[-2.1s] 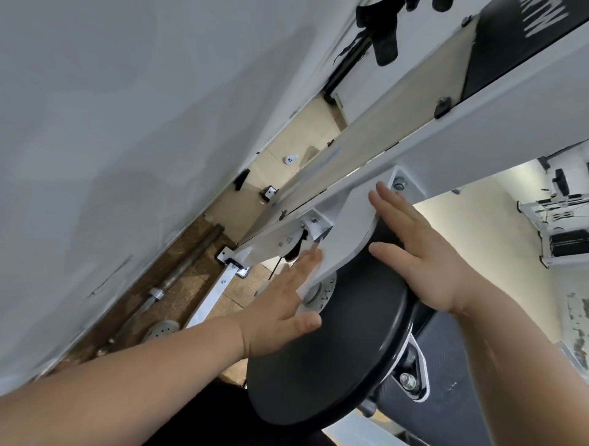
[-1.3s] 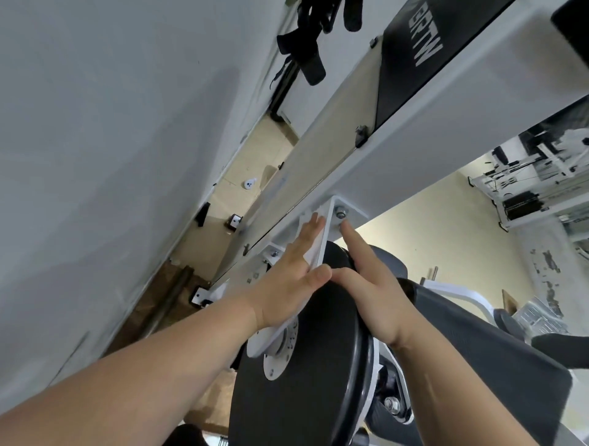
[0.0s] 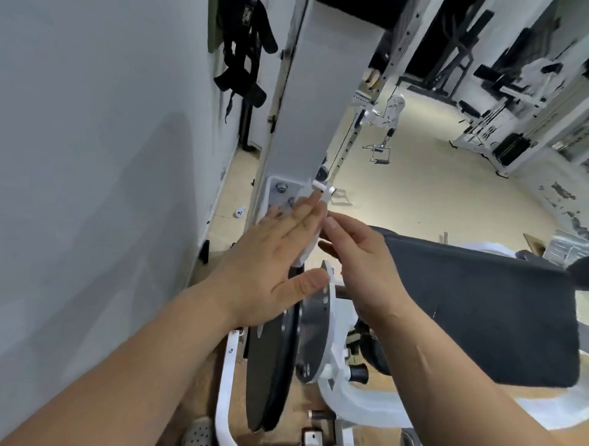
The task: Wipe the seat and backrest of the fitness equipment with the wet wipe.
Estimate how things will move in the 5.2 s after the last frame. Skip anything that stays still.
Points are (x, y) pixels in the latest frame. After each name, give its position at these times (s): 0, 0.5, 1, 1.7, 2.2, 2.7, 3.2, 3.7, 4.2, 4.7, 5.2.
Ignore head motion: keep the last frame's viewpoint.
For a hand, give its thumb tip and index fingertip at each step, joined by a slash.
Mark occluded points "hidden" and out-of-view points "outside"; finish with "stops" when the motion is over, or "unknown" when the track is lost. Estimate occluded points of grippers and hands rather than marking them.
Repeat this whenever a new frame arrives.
white wet wipe: (313, 225) (466, 422) (467, 403) (451, 371) (426, 317) (430, 298) (412, 255) (405, 273) (393, 342) (394, 306) (432, 253)
left hand: (329, 268)/(323, 202) outside/(481, 395) (451, 380)/(453, 372) (436, 366)/(441, 386) (429, 337)/(411, 317) (423, 354)/(413, 311) (402, 372)/(373, 342) (395, 380)/(375, 346) (383, 396)/(375, 355) (377, 392)/(370, 353) (404, 385)/(388, 346)
right hand: (326, 217)/(311, 209) (461, 378)/(447, 388) (464, 369)/(458, 372) (454, 339)/(455, 347) (421, 286)/(421, 288) (426, 340)/(413, 304) (398, 293)/(396, 249) (396, 317)/(389, 267) (404, 400)/(378, 347) (388, 360)/(373, 306) (411, 289)/(412, 242)

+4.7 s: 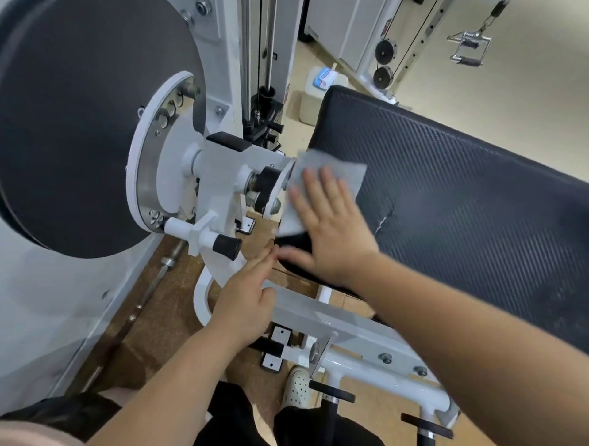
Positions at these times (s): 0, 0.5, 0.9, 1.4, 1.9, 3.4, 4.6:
white wet wipe: (318, 189) (407, 125) (349, 269) (368, 262) (479, 160) (426, 279) (493, 263)
left hand: (266, 283)/(276, 241) (297, 284)/(299, 239) (289, 285)/(298, 241) (328, 285)/(330, 235) (340, 276)/(349, 229) (340, 277)/(347, 230) (400, 306)/(413, 259)
right hand: (279, 247)/(295, 186) (350, 171)/(387, 109) (338, 327)/(340, 262) (336, 316)/(351, 253) (416, 194)/(451, 143) (374, 322)/(409, 268) (427, 291)/(478, 251)

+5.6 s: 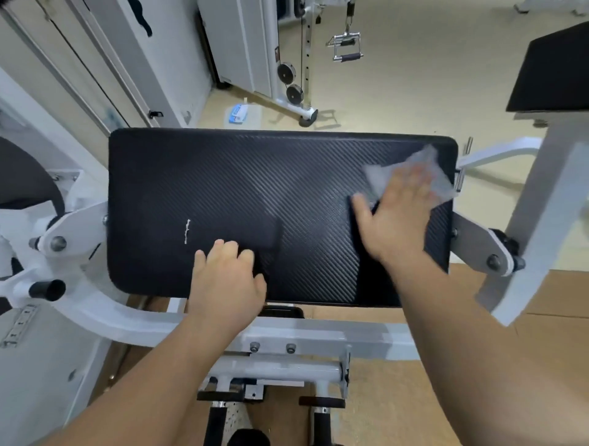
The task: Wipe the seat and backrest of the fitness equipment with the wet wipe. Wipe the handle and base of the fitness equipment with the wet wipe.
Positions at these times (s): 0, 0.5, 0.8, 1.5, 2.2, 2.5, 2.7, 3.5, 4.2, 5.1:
white wet wipe: (410, 179) (426, 189) (374, 198) (416, 250) (387, 293) (320, 327) (289, 366) (229, 374) (259, 382) (290, 374)
left hand: (258, 274)/(250, 261) (318, 292)/(316, 240) (313, 287)/(315, 241) (310, 293)/(313, 241) (314, 296)/(313, 243) (245, 380)/(236, 327) (219, 415)/(210, 374) outside outside outside/(200, 443)
right hand: (357, 196)/(401, 168) (379, 213)/(417, 175) (349, 241)/(360, 188) (379, 287)/(412, 242) (341, 325)/(380, 282) (296, 390)/(316, 332) (262, 424)/(282, 362) (201, 415)/(224, 362) (228, 405)/(261, 351) (256, 389)/(297, 347)

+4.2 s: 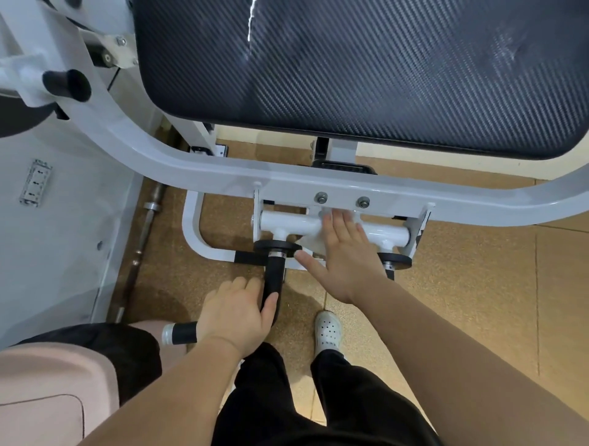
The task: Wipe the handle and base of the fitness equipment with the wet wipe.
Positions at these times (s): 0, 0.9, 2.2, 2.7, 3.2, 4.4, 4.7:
white wet wipe: (327, 235) (356, 233) (348, 228) (331, 229) (334, 226) (263, 291) (260, 293)
left hand: (271, 289)/(259, 293) (271, 290)/(257, 290) (271, 291)/(255, 296) (270, 291)/(252, 295) (270, 293)/(253, 297) (216, 352)/(197, 297) (216, 355)/(198, 296)
right hand: (298, 250)/(324, 209) (322, 242)/(361, 211) (326, 259)/(336, 209) (340, 255)/(322, 208) (333, 263)/(316, 226) (221, 338)/(259, 281) (223, 333)/(262, 278)

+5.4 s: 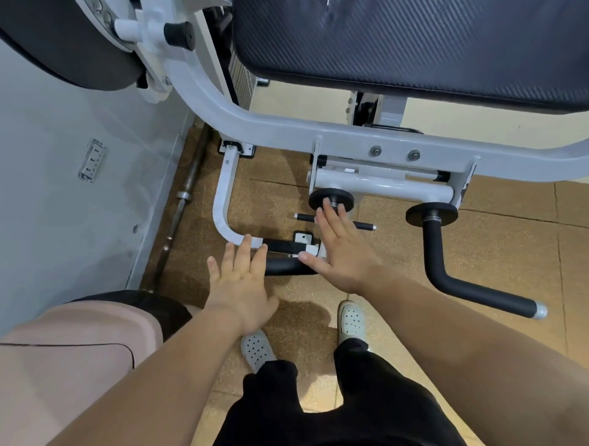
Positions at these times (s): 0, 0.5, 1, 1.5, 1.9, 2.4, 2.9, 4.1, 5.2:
white wet wipe: (324, 244) (319, 264) (319, 256) (275, 263) (306, 260) (305, 254) (280, 261) (481, 287) (437, 260)
left hand: (275, 289)/(260, 239) (276, 289)/(261, 238) (271, 288)/(258, 236) (219, 298)/(231, 255) (236, 293)/(243, 253) (231, 289)/(245, 257) (222, 304)/(236, 260) (427, 312)/(452, 269) (418, 295)/(416, 259)
right hand: (301, 250)/(320, 208) (301, 285)/(308, 234) (289, 302)/(309, 249) (255, 307)/(259, 253) (268, 286)/(308, 250) (273, 269)/(309, 236) (258, 299)/(272, 249) (432, 321)/(465, 270) (427, 303)/(435, 255)

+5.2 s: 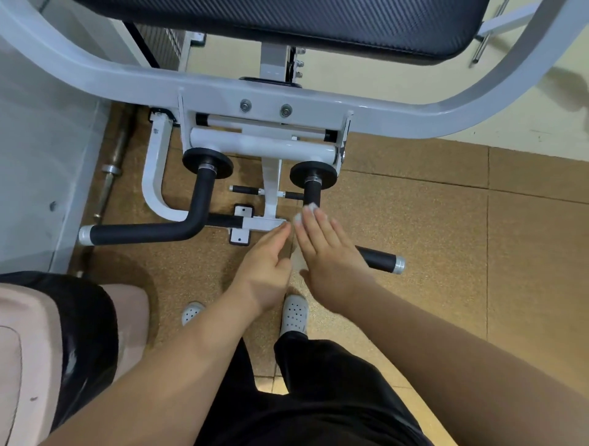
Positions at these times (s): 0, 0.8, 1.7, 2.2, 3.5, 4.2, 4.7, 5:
white wet wipe: (308, 221) (342, 244) (388, 253) (320, 225) (271, 164) (267, 185) (271, 145) (255, 131)
left hand: (284, 256)/(287, 220) (313, 265)/(319, 226) (300, 273)/(321, 236) (196, 264)/(192, 213) (257, 189)/(258, 169) (262, 183)/(266, 178) (257, 181)/(262, 186) (255, 179)/(260, 171)
right hand: (300, 263)/(305, 215) (321, 294)/(332, 244) (352, 298)/(379, 248) (279, 259)/(300, 212) (259, 181)/(268, 159) (266, 190)/(269, 171) (252, 170)/(260, 145) (254, 161)/(252, 130)

